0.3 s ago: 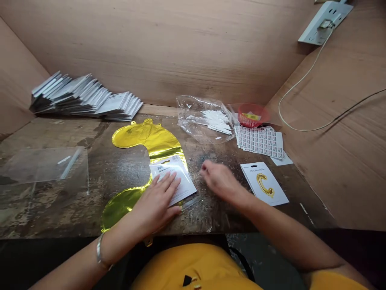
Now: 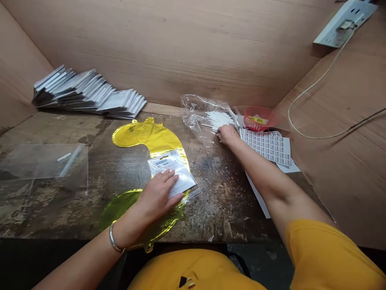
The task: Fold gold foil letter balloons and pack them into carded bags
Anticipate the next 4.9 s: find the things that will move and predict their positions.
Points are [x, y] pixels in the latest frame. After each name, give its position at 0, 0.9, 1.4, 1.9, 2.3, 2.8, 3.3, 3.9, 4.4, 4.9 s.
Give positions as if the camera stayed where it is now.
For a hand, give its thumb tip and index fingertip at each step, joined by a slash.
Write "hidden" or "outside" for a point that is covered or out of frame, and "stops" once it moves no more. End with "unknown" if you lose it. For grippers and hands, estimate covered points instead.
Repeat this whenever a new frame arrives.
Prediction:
white balloon card in clear bag: [173, 173] [168, 173] [173, 176] [172, 179] [170, 178] [170, 180] [167, 181] [165, 182] [170, 185] [177, 185]
left hand: [181, 193]/[179, 177] [179, 182]/[177, 184] [179, 194]/[176, 169] [177, 197]/[177, 165] [176, 196]/[178, 167] [158, 214]/[168, 205] [160, 214]/[169, 206] [161, 213]/[169, 205] [167, 211]/[169, 215] [178, 211]/[182, 206]
right hand: [218, 129]/[220, 135] [218, 199]/[215, 201] [204, 195]/[206, 200] [198, 191]/[196, 191] [195, 182]/[197, 184] [185, 204]/[182, 207] [173, 218]/[166, 221] [171, 214]/[171, 215] [202, 220]/[205, 225] unknown

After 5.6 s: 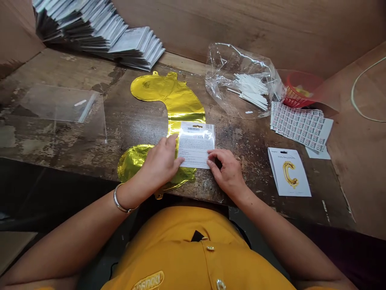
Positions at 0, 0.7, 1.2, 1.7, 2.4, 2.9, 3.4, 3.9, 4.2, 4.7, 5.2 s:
white balloon card in clear bag: [197, 145] [197, 147] [184, 127] [135, 32] [128, 37] stops
gold foil letter C balloon: [186, 118] [186, 118] [186, 118] [186, 118] [190, 125] [188, 127] [187, 125] [186, 125] [186, 124] [194, 97] [185, 109]
left hand: [182, 156]/[179, 136] [193, 144]/[185, 124] [187, 151]/[195, 134] [122, 40]/[130, 33] [141, 188]/[155, 180] [155, 164]/[147, 162] [159, 151]/[157, 158] [160, 147]/[155, 154] [160, 145]/[157, 152] [163, 172]/[170, 157] [174, 126]/[178, 119]
right hand: [210, 161]/[209, 161] [211, 157]/[218, 139] [203, 136]/[194, 142] [194, 156]/[186, 150] [196, 155]/[190, 148] [197, 150]/[191, 147] [181, 160]/[170, 149] [180, 175]/[175, 175] [189, 166]/[189, 152] [205, 90]/[207, 100] [223, 116]/[211, 101]

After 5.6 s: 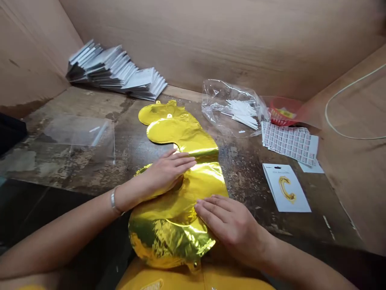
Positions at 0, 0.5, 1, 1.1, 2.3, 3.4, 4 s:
gold foil letter C balloon: [201, 177] [194, 157] [187, 153] [185, 152] [182, 149] [181, 146] [181, 146]
left hand: [182, 171]/[194, 166] [175, 180]/[178, 179] [170, 183]/[176, 174] [169, 182]/[175, 175] [159, 159]/[163, 146] [183, 196]/[184, 176] [145, 141]/[137, 129]
right hand: [208, 217]/[195, 208] [192, 137]/[191, 141] [177, 133]/[178, 135] [174, 132]/[174, 133] [176, 185]/[178, 159] [188, 176]/[182, 158] [180, 174]/[175, 160]

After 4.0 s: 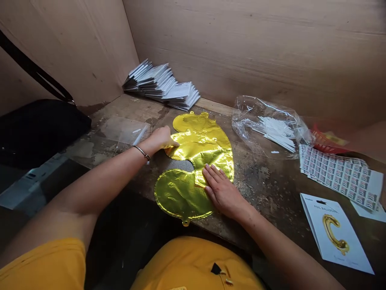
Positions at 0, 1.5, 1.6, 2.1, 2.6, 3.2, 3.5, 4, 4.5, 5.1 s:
gold foil letter C balloon: [208, 157] [214, 171] [211, 173] [206, 162] [207, 163] [203, 162] [202, 161] [207, 163] [211, 176] [210, 175]
left hand: [176, 147]/[170, 134] [201, 211]/[207, 208] [201, 217]/[209, 199] [194, 176]/[184, 152] [199, 172]/[202, 165] [194, 160]/[192, 146] [193, 159]/[192, 145] [198, 173]/[200, 157] [201, 190]/[199, 192] [195, 183]/[192, 185]
right hand: [206, 186]/[201, 170] [232, 207]/[220, 194] [230, 200]/[220, 195] [225, 171]/[227, 178] [225, 170]/[225, 176] [203, 186]/[205, 165] [203, 186]/[205, 165] [221, 182]/[211, 171] [216, 207]/[208, 189] [220, 188]/[220, 193]

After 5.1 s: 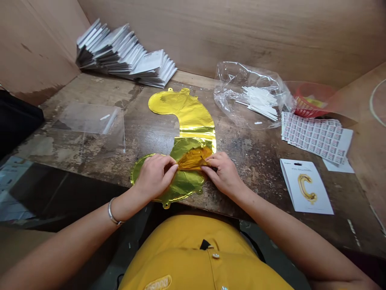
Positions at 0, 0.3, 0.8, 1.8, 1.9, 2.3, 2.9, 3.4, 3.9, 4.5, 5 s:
gold foil letter C balloon: [192, 155] [193, 152] [192, 152] [199, 176] [199, 176] [198, 177] [196, 168] [197, 169] [225, 166] outside [355, 161]
white folded card with gold C: [306, 186] [306, 186] [306, 186] [306, 186] [306, 186] [306, 186] [306, 186] [306, 186] [306, 186] [319, 186] [239, 157]
left hand: [176, 165]/[174, 167] [177, 160]/[177, 160] [182, 169]/[189, 165] [187, 183]/[198, 178] [183, 184]/[195, 178] [184, 181]/[192, 179] [184, 172]/[185, 159] [187, 179]/[197, 173] [198, 157]/[207, 153] [299, 179]/[300, 176] [220, 141]/[217, 145]
right hand: [203, 166]/[204, 170] [202, 159]/[206, 165] [202, 159]/[202, 155] [217, 184]/[203, 178] [216, 186]/[203, 180] [213, 185]/[204, 179] [209, 171]/[213, 175] [208, 182]/[202, 167] [253, 177]/[240, 172] [372, 204]/[358, 202] [355, 182]/[341, 182]

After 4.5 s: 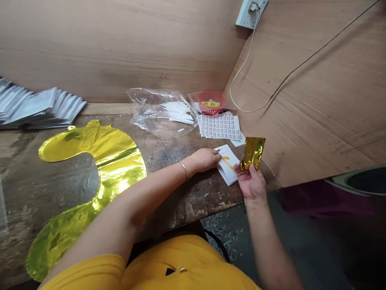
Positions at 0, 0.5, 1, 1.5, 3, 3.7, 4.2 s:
gold foil letter C balloon: [253, 153] [216, 145] [133, 187] hidden hidden hidden hidden
white folded card with gold C: [229, 164] [145, 174] [105, 180] [134, 188] [99, 200] [136, 175] [138, 173]
left hand: [218, 164]/[220, 161] [120, 168]/[131, 169] [85, 186]/[102, 184] [119, 201]/[127, 189] [88, 209]/[102, 197] outside outside
right hand: [250, 163]/[247, 164] [219, 159]/[219, 160] [145, 187]/[142, 191] [152, 172]/[152, 171] [114, 196]/[119, 194] [142, 178]/[144, 176] [144, 175]/[146, 172]

